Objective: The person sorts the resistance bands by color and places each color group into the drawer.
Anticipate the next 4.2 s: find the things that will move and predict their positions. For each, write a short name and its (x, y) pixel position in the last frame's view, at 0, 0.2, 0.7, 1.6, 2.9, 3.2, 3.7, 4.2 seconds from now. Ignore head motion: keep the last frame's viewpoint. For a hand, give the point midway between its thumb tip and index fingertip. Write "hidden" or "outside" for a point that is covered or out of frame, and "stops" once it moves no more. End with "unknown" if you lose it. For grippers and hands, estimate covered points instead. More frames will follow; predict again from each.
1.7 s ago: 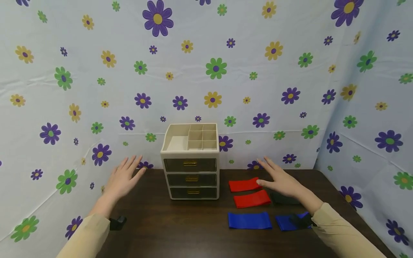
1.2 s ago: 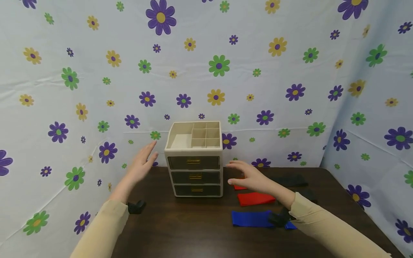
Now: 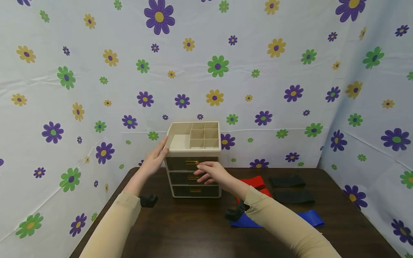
translucent drawer with gold handle: (192, 163) (192, 163) (192, 163) (191, 162) (191, 167) (190, 169) (190, 172) (190, 174)
right hand: (196, 167) (195, 165) (195, 163) (194, 164) (192, 174) (192, 176) (191, 180) (190, 185)

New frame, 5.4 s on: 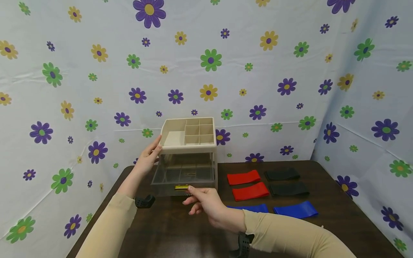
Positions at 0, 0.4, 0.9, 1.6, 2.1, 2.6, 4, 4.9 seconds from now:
blue resistance band: (252, 209) (252, 209) (252, 209) (252, 209) (252, 209) (252, 209) (249, 218) (247, 216)
right hand: (185, 192) (185, 192) (186, 194) (220, 213) (257, 206) (270, 209) (268, 213) (262, 201)

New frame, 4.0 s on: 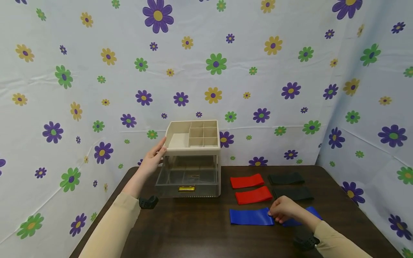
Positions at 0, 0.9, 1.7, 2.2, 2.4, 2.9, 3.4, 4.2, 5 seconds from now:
blue resistance band: (251, 217) (250, 214) (255, 197) (250, 183) (251, 174) (239, 160) (222, 147) (179, 160) (168, 175)
right hand: (271, 217) (265, 204) (259, 187) (259, 168) (256, 160) (247, 143) (230, 128) (185, 140) (174, 158)

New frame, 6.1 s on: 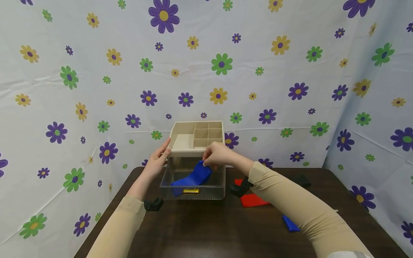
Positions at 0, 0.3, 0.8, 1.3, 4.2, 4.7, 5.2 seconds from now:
blue resistance band: (291, 224) (291, 224) (291, 224) (291, 224) (291, 224) (301, 218) (306, 216)
right hand: (203, 165) (205, 167) (211, 163) (233, 163) unknown

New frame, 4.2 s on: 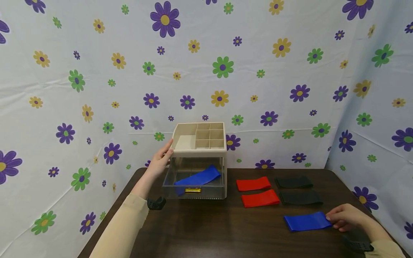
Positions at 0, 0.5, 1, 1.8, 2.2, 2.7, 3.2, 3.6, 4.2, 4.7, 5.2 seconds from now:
blue resistance band: (308, 221) (308, 220) (308, 220) (297, 208) (290, 188) (271, 168) (251, 146) (235, 140) (211, 145) (192, 160) (184, 169)

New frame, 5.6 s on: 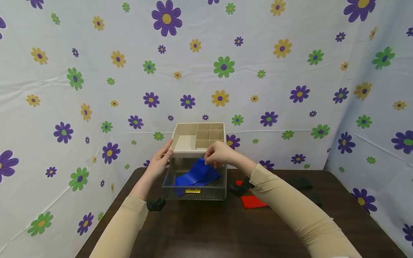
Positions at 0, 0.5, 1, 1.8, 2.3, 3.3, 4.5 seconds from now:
right hand: (205, 164) (208, 167) (209, 166) (209, 165) (208, 190) (194, 207) (193, 195)

